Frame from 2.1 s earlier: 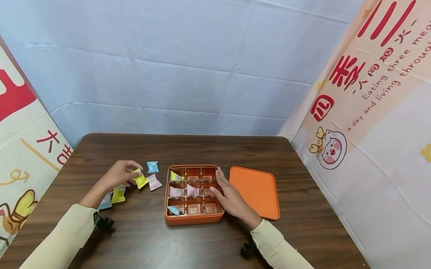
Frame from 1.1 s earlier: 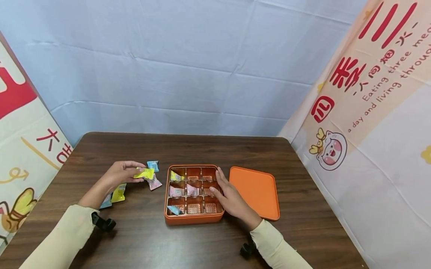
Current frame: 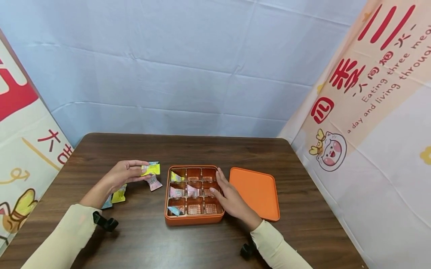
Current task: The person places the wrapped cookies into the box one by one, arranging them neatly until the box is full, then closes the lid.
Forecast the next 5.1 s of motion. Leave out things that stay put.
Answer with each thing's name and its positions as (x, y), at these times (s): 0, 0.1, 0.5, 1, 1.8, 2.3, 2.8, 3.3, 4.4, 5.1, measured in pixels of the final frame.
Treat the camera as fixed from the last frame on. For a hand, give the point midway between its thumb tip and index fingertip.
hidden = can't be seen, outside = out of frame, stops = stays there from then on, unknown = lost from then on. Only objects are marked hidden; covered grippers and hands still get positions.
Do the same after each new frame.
yellow wrapped cookie: (151, 170) (151, 170) (151, 168) (156, 167) (163, 168) (168, 170) (175, 170) (179, 171) (188, 173) (190, 172)
left hand: (153, 167) (152, 167) (152, 165) (157, 165) (164, 165) (170, 167) (176, 167) (180, 167) (189, 169) (191, 169)

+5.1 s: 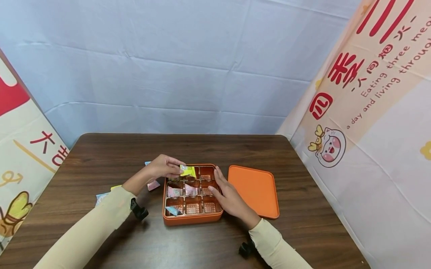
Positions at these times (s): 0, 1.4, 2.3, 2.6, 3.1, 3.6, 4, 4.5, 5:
left hand: (189, 168) (185, 165) (174, 165) (171, 165) (162, 167) (152, 167) (152, 172) (154, 173) (158, 173)

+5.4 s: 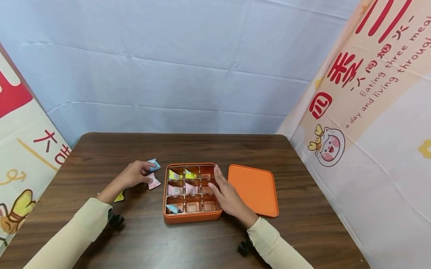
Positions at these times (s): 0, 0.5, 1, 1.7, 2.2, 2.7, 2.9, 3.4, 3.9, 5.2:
pink wrapped cookie: (153, 182) (153, 182) (153, 182) (153, 182) (154, 182) (154, 183) (154, 183) (155, 182) (156, 176) (164, 171)

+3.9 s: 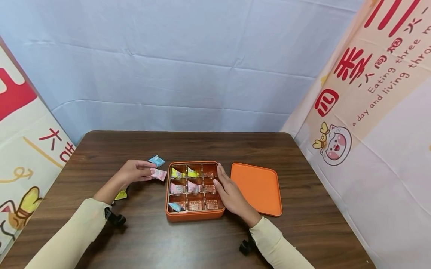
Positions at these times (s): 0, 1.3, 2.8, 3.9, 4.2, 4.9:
pink wrapped cookie: (158, 174) (166, 169) (182, 174) (194, 176) (197, 179) (202, 182)
left hand: (160, 169) (167, 165) (182, 167) (194, 170) (197, 173) (201, 179)

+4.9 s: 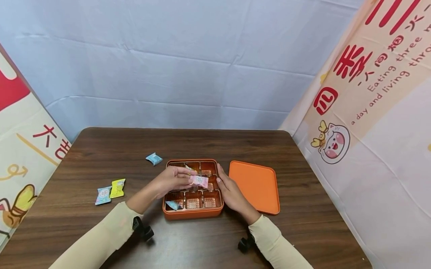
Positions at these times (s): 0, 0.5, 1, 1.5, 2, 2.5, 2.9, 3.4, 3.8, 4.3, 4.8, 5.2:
pink wrapped cookie: (199, 181) (202, 182) (208, 184) (211, 183) (210, 184) (209, 184) stops
left hand: (199, 177) (202, 178) (205, 177) (207, 178) (213, 178) (213, 178) (207, 172) (186, 162) (168, 163) (154, 167) (141, 170) (129, 176)

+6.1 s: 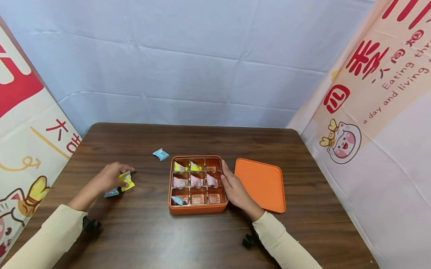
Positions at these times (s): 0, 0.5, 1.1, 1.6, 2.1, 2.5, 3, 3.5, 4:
yellow wrapped cookie: (127, 181) (128, 181) (129, 179) (133, 176) (137, 172) (140, 170) (145, 169) (152, 168) (157, 167)
left hand: (137, 179) (137, 177) (135, 175) (136, 171) (138, 168) (141, 165) (146, 164) (152, 164) (157, 163)

